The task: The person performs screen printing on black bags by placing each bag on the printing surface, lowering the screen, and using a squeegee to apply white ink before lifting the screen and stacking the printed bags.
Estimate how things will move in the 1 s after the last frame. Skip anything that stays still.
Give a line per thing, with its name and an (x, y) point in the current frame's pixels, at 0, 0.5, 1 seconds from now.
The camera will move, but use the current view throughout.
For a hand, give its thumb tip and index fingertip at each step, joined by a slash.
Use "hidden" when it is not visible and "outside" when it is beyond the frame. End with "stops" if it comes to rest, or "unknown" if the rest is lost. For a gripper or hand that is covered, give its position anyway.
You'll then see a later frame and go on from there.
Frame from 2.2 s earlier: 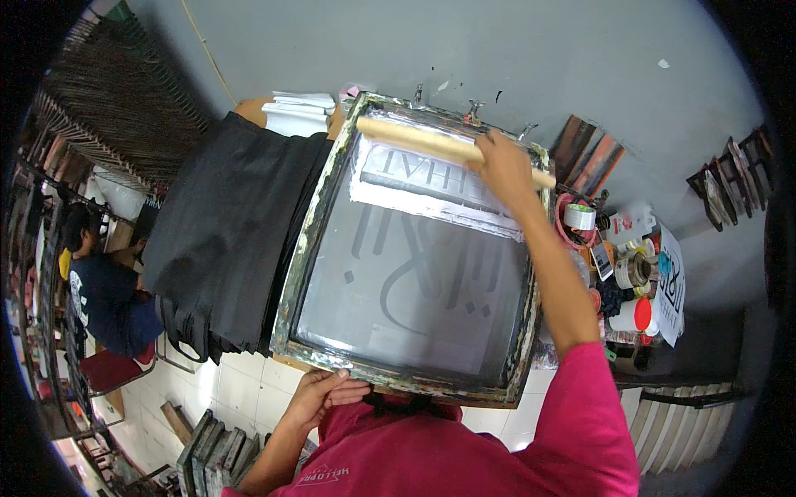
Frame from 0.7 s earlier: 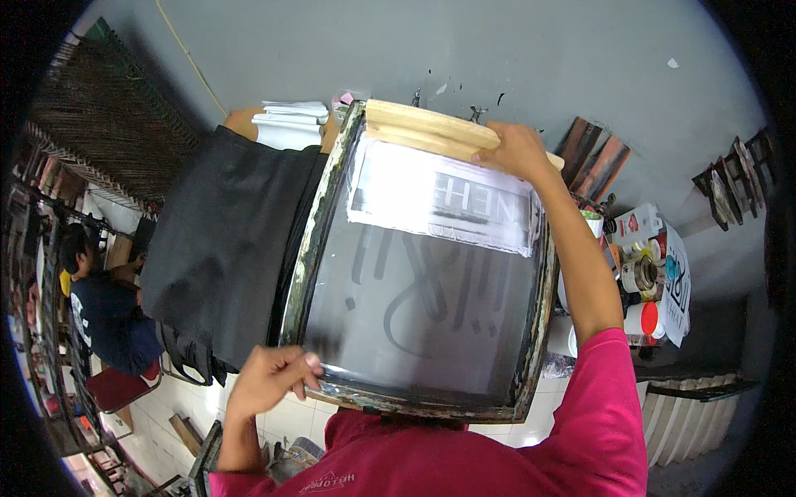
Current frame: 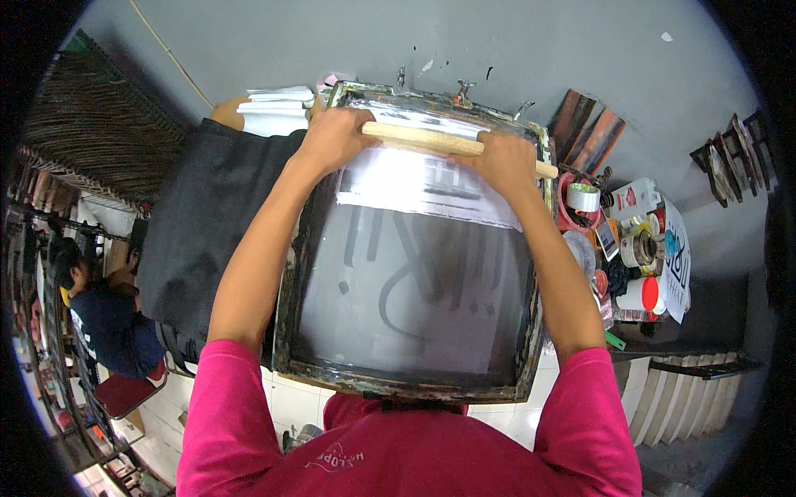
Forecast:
wooden squeegee: (448, 144) (434, 210) (441, 120)
left hand: (375, 142)/(368, 123) (355, 222)/(354, 191) (320, 387)/(265, 324)
right hand: (452, 163)/(485, 150) (463, 223)/(471, 207) (462, 139)/(474, 119)

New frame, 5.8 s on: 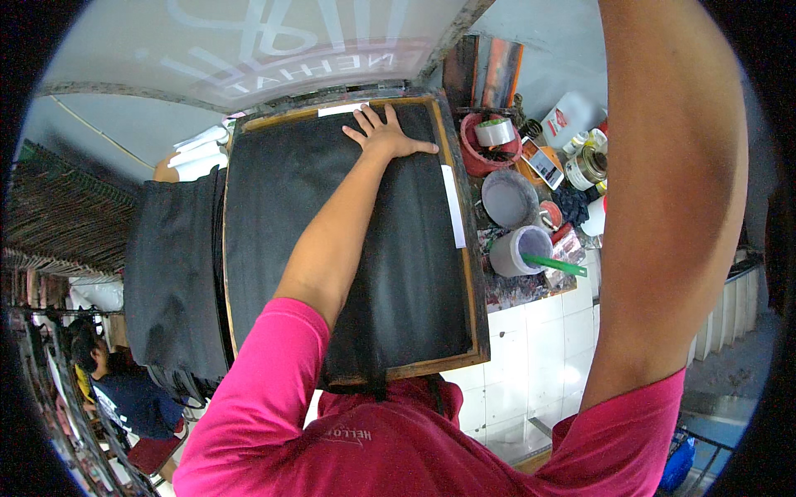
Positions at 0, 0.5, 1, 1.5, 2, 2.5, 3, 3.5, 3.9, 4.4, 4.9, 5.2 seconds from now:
wooden squeegee: hidden hidden hidden (290, 107) (322, 116) (332, 193) (323, 98) (330, 111) (331, 158) (329, 188) (316, 103) (311, 98)
screen printing frame: hidden hidden (254, 43) (334, 224) (342, 236) (341, 232) (329, 229) (329, 229) (329, 229) (329, 229) (341, 229) (341, 225)
left hand: (438, 150)/(384, 105) (456, 227)/(437, 170) (457, 197)/(429, 140) (304, 385)/(318, 381) (309, 371)/(327, 378) (307, 374)/(322, 396) (242, 324)/(255, 338) (272, 132)/(264, 120) (267, 179)/(261, 170) (229, 260)/(194, 225) (281, 379)/(221, 333) (282, 380)/(209, 349)

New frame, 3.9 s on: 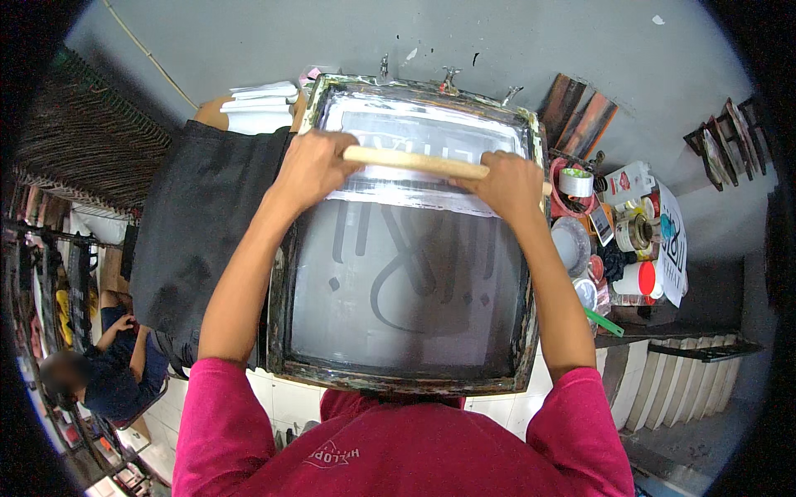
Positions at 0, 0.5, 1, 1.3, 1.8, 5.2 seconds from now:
wooden squeegee: (435, 165) (428, 197) (423, 96) (424, 92) (482, 174) hidden
screen printing frame: (410, 236) (410, 236) (410, 234) (413, 230) (390, 164) hidden
black tote bag: (199, 230) (199, 230) (199, 230) (199, 230) (199, 230) (411, 251)
left hand: (361, 166)/(353, 153) (302, 251)/(264, 199) (318, 380)/(263, 324) (319, 380)/(245, 340) unknown
right hand: (453, 183)/(490, 175) (473, 210)/(482, 198) (454, 118)/(473, 94) (468, 100)/(489, 70) (755, 316)/(730, 178) unknown

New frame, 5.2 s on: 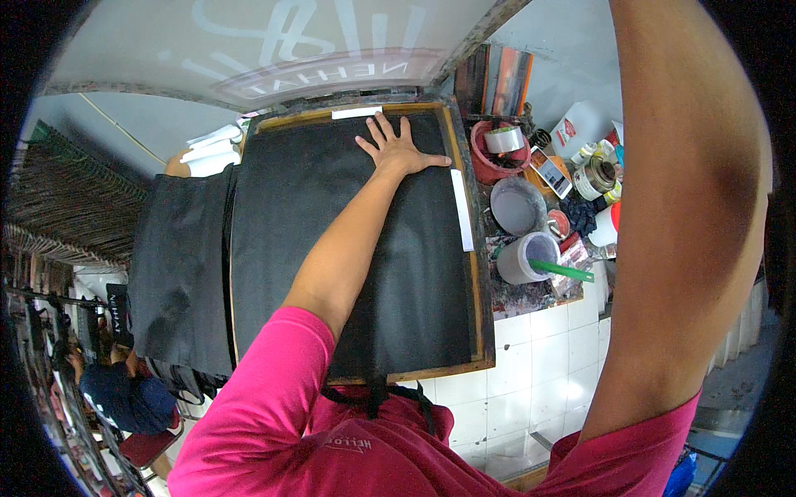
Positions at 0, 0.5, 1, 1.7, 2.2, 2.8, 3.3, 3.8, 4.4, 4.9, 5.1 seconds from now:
wooden squeegee: hidden hidden hidden (325, 101) (343, 140) (341, 143) (324, 106) (342, 138) (338, 192) (338, 130) (331, 104)
left hand: (449, 167)/(401, 117) (450, 163)/(400, 114) (424, 115)/(382, 87) (289, 372)/(309, 376) (293, 374)/(310, 383) (280, 372)/(294, 399) (253, 139)/(247, 128) (277, 153)/(273, 143) (263, 218)/(253, 189) (255, 375)/(212, 310) (268, 383)/(217, 320)

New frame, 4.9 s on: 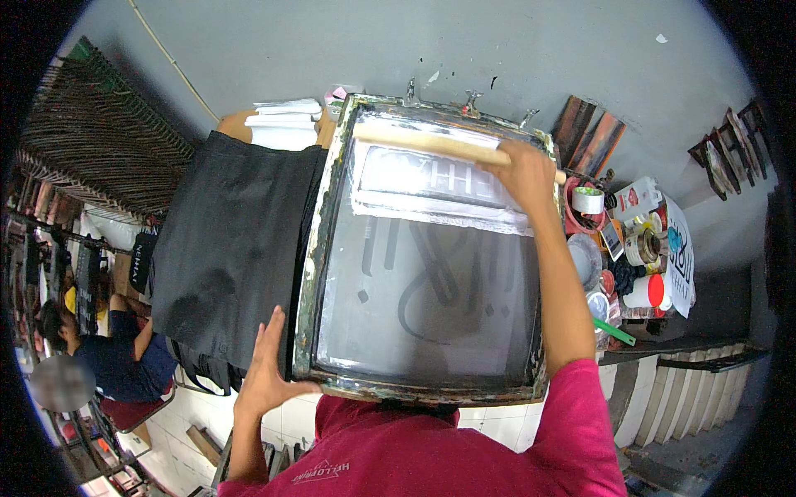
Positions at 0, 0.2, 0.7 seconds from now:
wooden squeegee: (455, 150) (447, 118) (466, 121)
left hand: (320, 389)/(281, 312) (325, 393)/(283, 324) (320, 403)/(240, 340)
right hand: (486, 172)/(500, 156) (479, 142)/(495, 119) (534, 124)/(552, 85)

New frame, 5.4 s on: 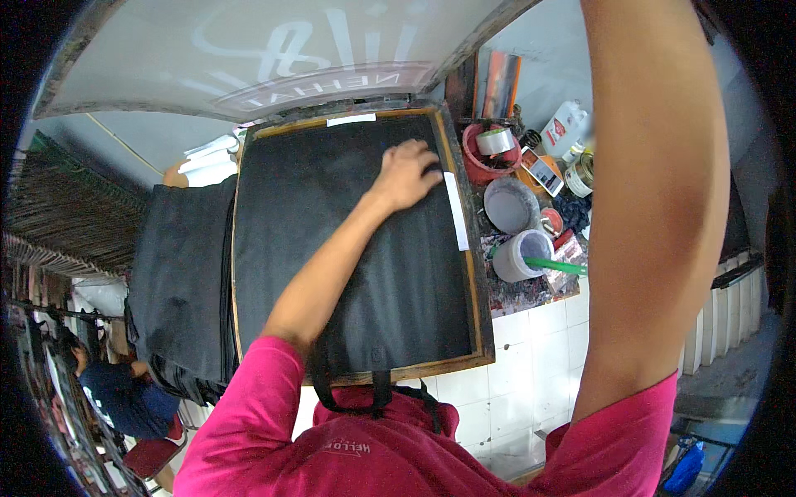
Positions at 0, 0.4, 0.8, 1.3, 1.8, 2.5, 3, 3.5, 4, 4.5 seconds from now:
wooden squeegee: hidden hidden (273, 135) (323, 113) (333, 198) (331, 114) (332, 129) (334, 188) (330, 185) (326, 110)
screen printing frame: hidden (294, 53) (331, 236) (353, 239) (351, 240) (339, 236) (339, 236) (339, 236) (339, 236) (349, 234)
black tote bag: (354, 246) (353, 267) (353, 267) hidden hidden hidden hidden hidden hidden hidden
left hand: (442, 178)/(429, 148) (384, 176)/(392, 148) (266, 383)/(281, 392) (297, 376)/(315, 382) (295, 375)/(313, 385) (234, 290)/(247, 304) (278, 148)/(273, 137) (273, 208)/(268, 195) (234, 297)/(208, 262) (279, 379)/(221, 331)

